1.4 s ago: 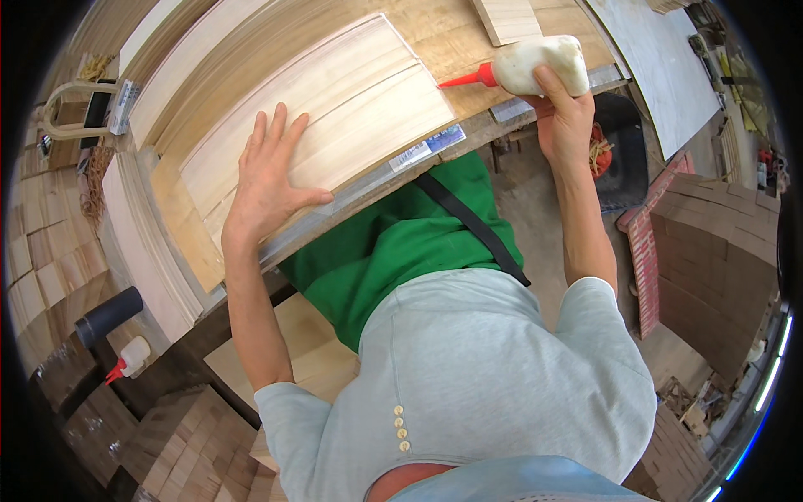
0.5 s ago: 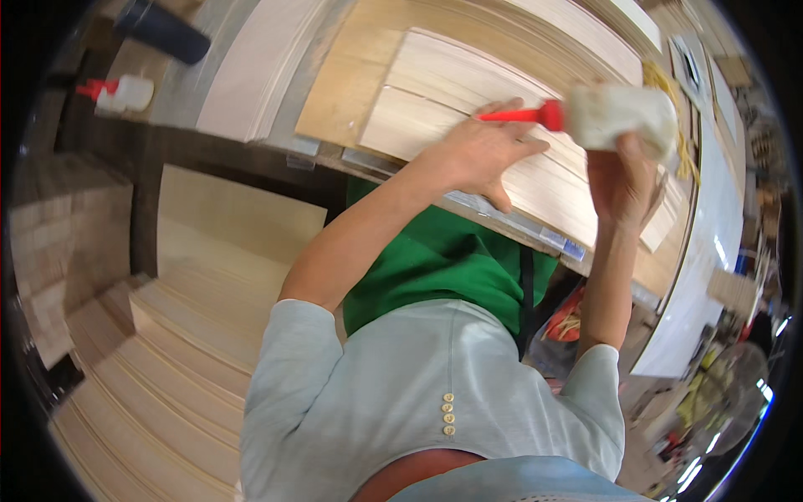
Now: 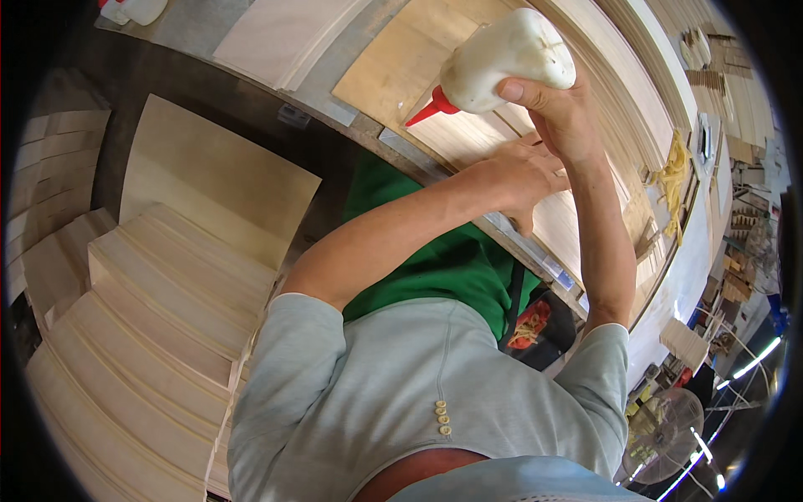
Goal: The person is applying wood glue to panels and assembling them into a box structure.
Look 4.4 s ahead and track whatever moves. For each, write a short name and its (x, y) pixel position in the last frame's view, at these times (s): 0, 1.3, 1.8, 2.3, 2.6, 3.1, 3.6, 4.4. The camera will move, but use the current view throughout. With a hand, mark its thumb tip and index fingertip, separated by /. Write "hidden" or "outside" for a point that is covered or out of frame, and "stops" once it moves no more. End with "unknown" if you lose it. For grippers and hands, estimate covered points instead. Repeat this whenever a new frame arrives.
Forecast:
white glue bottle with red nozzle: (502, 63) (559, 15) (648, 79) (661, 202) (644, 205) (657, 225) stops
thin pinkish plywood panel: (282, 31) (282, 31) (282, 31) (282, 31) outside outside (593, 213) (573, 174)
left hand: (523, 226)/(572, 184) (520, 223)/(573, 182) (516, 224)/(571, 180) (476, 64)/(488, 4) outside outside (471, 108)/(493, 97) (457, 62)/(464, 45)
right hand: (498, 85)/(496, 33) (562, 27)/(566, 2) (666, 89)/(663, 65) (661, 220)/(671, 202) (650, 202)/(652, 188) (647, 220)/(675, 200) (615, 248)/(621, 241) (614, 241)/(619, 235)

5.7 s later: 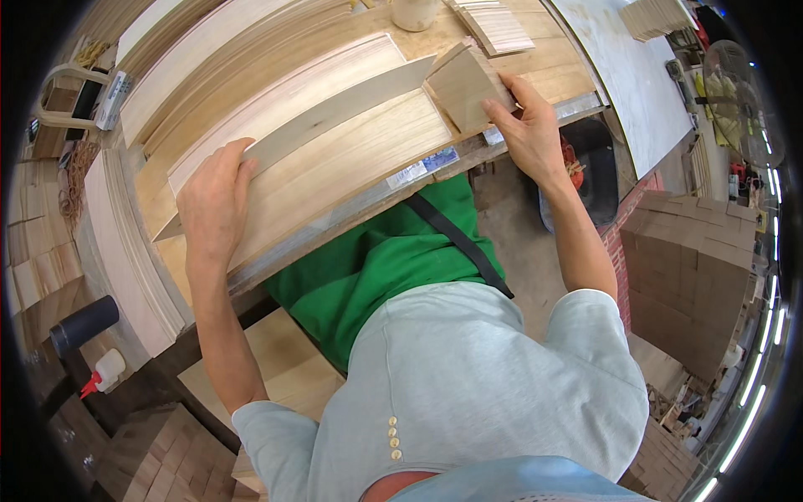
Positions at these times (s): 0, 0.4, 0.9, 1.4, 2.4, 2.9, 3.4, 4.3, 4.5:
thin pinkish plywood panel: (320, 117) (321, 119) (319, 122) (306, 128) (299, 135) stops
small square wooden end piece: (467, 90) (458, 94) (453, 98) (442, 98) (456, 102) (459, 97) (461, 98) (452, 96) (452, 96)
small square wooden end piece: (499, 28) (499, 28) (499, 28) (495, 29) (127, 307) (177, 266) (185, 263) stops
left hand: (248, 162)/(245, 143) (250, 162)/(248, 144) (251, 162)/(248, 145) (262, 185)/(228, 128) (130, 323)/(108, 322) (177, 276)/(157, 272) (189, 272)/(168, 265) (245, 145)/(235, 105) (232, 128)/(227, 102)
right hand: (488, 103)/(493, 77) (470, 113)/(475, 81) (460, 120)/(464, 86) (477, 52)/(517, 20) (484, 87)/(480, 49) (475, 88)/(470, 59) (475, 89)/(469, 60) (525, 84)/(519, 59) (535, 84)/(528, 60)

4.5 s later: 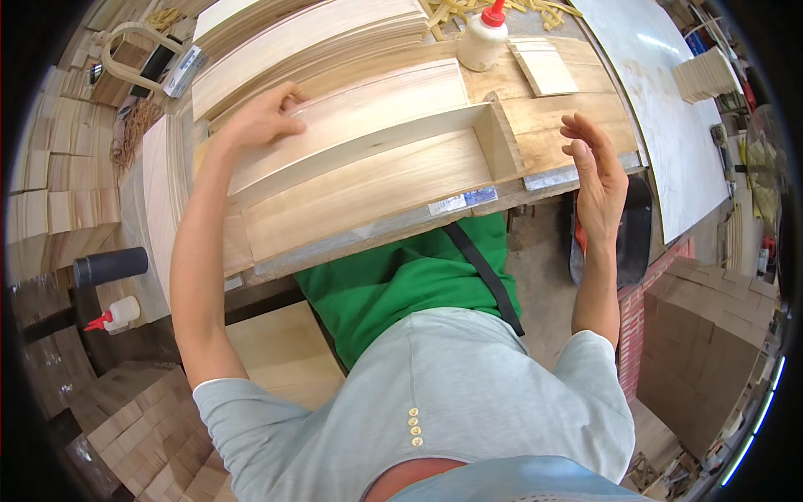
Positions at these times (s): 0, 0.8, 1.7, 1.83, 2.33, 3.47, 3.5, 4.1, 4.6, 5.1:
long grooved wooden side panel: (351, 117) (391, 66) (376, 158) (383, 157) (383, 168) (355, 177) (358, 176) (373, 203) (387, 202) (384, 197)
small square wooden end piece: (498, 139) (498, 139) (498, 139) hidden hidden hidden hidden hidden (519, 101) (513, 115)
small square wooden end piece: (236, 238) (236, 238) hidden hidden hidden hidden hidden hidden (204, 214) (217, 207)
left hand: (297, 128)/(295, 103) (330, 193)/(327, 159) (270, 243)/(274, 161) (277, 240)/(282, 158) (288, 245)/(293, 162) (224, 269)/(209, 211) (211, 260)/(210, 216) (216, 269)/(227, 248) (249, 252)/(202, 183) (218, 238)/(205, 187)
right hand: (574, 140)/(572, 115) (453, 240)/(388, 95) (523, 169)/(500, 74) (527, 180)/(497, 81) (521, 196)/(484, 92) (526, 160)/(511, 96) (530, 141)/(517, 101) (527, 143)/(507, 135) (520, 160)/(501, 73) (515, 169)/(498, 83)

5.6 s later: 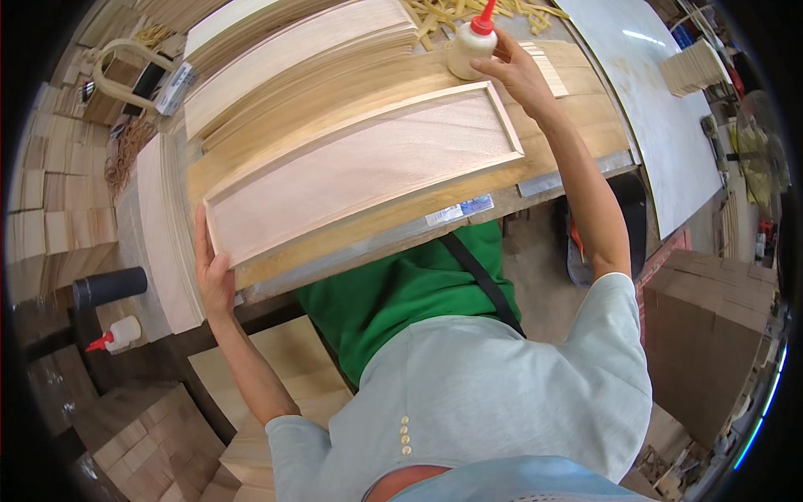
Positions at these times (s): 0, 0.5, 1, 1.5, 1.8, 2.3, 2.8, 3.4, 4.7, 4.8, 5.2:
long grooved wooden side panel: (374, 202) (381, 202) (381, 202) (381, 202) (381, 202) (381, 202) (381, 202) (381, 202) (349, 121) stops
small square wooden end piece: (213, 233) (213, 236) (213, 236) (213, 236) (213, 236) (213, 236) (213, 236) (213, 236) (214, 234) (214, 232) (202, 246)
yellow rubber band: hidden hidden hidden outside outside outside (358, 181) (329, 170) hidden hidden (344, 126)
left hand: (225, 253)/(203, 207) (182, 280)/(177, 255) (194, 313)/(186, 294) (249, 216)/(240, 177) (308, 205)/(310, 171) (305, 131)/(285, 73) (231, 237)/(226, 185) (218, 234)/(200, 200) (196, 196)/(209, 190) (191, 199)/(208, 193) (174, 244)/(200, 222)
right hand: (474, 62)/(489, 29) (493, 20)/(485, 6) outside outside outside outside (504, 142)/(485, 114) (516, 106)/(507, 78) (482, 74)/(478, 91) (486, 73)/(481, 94) (518, 92)/(494, 113)

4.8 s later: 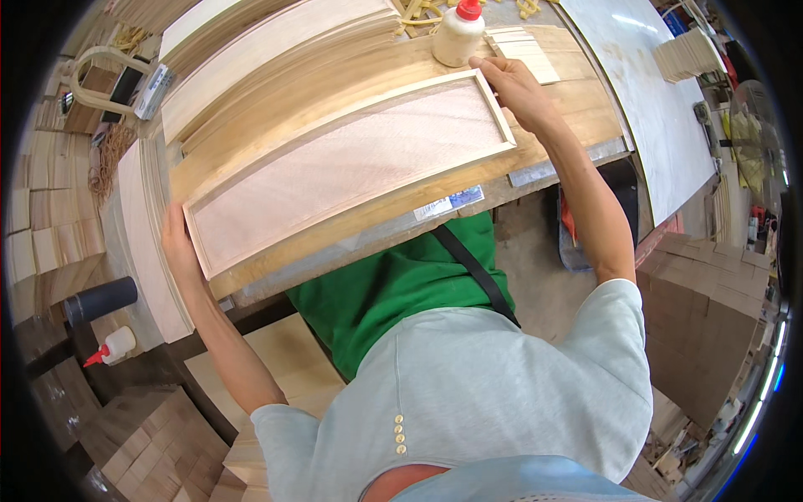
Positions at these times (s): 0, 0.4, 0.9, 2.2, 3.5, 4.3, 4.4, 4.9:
long grooved wooden side panel: (326, 115) (330, 118) (363, 189) (358, 208) (358, 208) (353, 199) (357, 199) (364, 198)
long grooved wooden side panel: (364, 198) (364, 211) (328, 129) (326, 140) (326, 140) (316, 139) (324, 136) (328, 136)
small square wooden end piece: (497, 108) (506, 118) (480, 105) (482, 111) (482, 111) (483, 108) (485, 110) (477, 115)
small square wooden end piece: (196, 242) (185, 258) (206, 233) (208, 240) (208, 240) (209, 238) stops
yellow rubber band: hidden hidden hidden outside (323, 178) hidden hidden hidden
left hand: (172, 207)/(189, 198) (158, 256)/(183, 230) (184, 250)/(186, 222) (163, 317)/(168, 282) (194, 261)/(175, 229) (180, 208)/(187, 210) (181, 204)/(193, 201) (248, 272)/(196, 190)
right hand: (471, 59)/(467, 80) (507, 78)/(481, 101) (498, 100)/(479, 95) outside (514, 100)/(499, 71) (489, 68)/(474, 70) (492, 72)/(476, 71) (485, 159)/(446, 71)

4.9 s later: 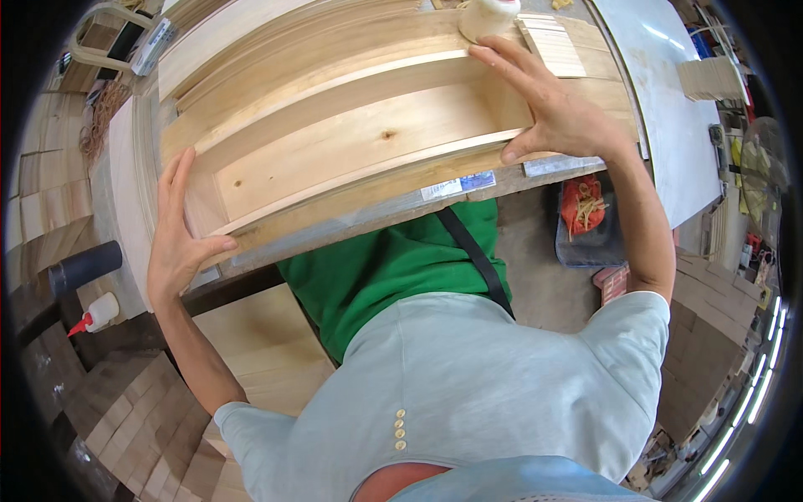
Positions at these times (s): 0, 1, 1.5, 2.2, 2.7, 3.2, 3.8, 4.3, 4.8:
long grooved wooden side panel: (370, 171) (348, 183) (344, 186) (375, 175) (379, 178) (399, 200) (371, 177) (368, 180) (377, 171)
long grooved wooden side panel: (339, 100) (315, 108) (302, 115) (338, 102) (349, 96) (367, 115) (351, 87) (346, 91) (345, 92)
thin pinkish plywood panel: (354, 144) (336, 148) (328, 152) (358, 144) (364, 142) (372, 157) (359, 144) (357, 145) (362, 141)
small square wooden end piece: (504, 98) (485, 99) (479, 101) (514, 96) (516, 99) (519, 98) (496, 88) (497, 86) (509, 95)
small square wooden end piece: (205, 201) (204, 202) (205, 212) (204, 206) (201, 208) (204, 225) (210, 209) (205, 215) (202, 205)
left hand: (238, 242)/(188, 150) (241, 239)/(210, 141) (244, 237)/(194, 141) (190, 234)/(184, 199) (188, 241)/(180, 206) (187, 261)/(178, 229) (524, 145)/(500, 128) (524, 135)/(503, 127) (351, 199)/(333, 169)
right hand: (504, 145)/(477, 47) (501, 139)/(443, 51) (498, 159)/(453, 52) (526, 46)/(500, 47) (506, 58)/(496, 61) (511, 74)/(503, 73) (495, 50)/(488, 68) (508, 41)/(487, 55) (494, 44)/(484, 58)

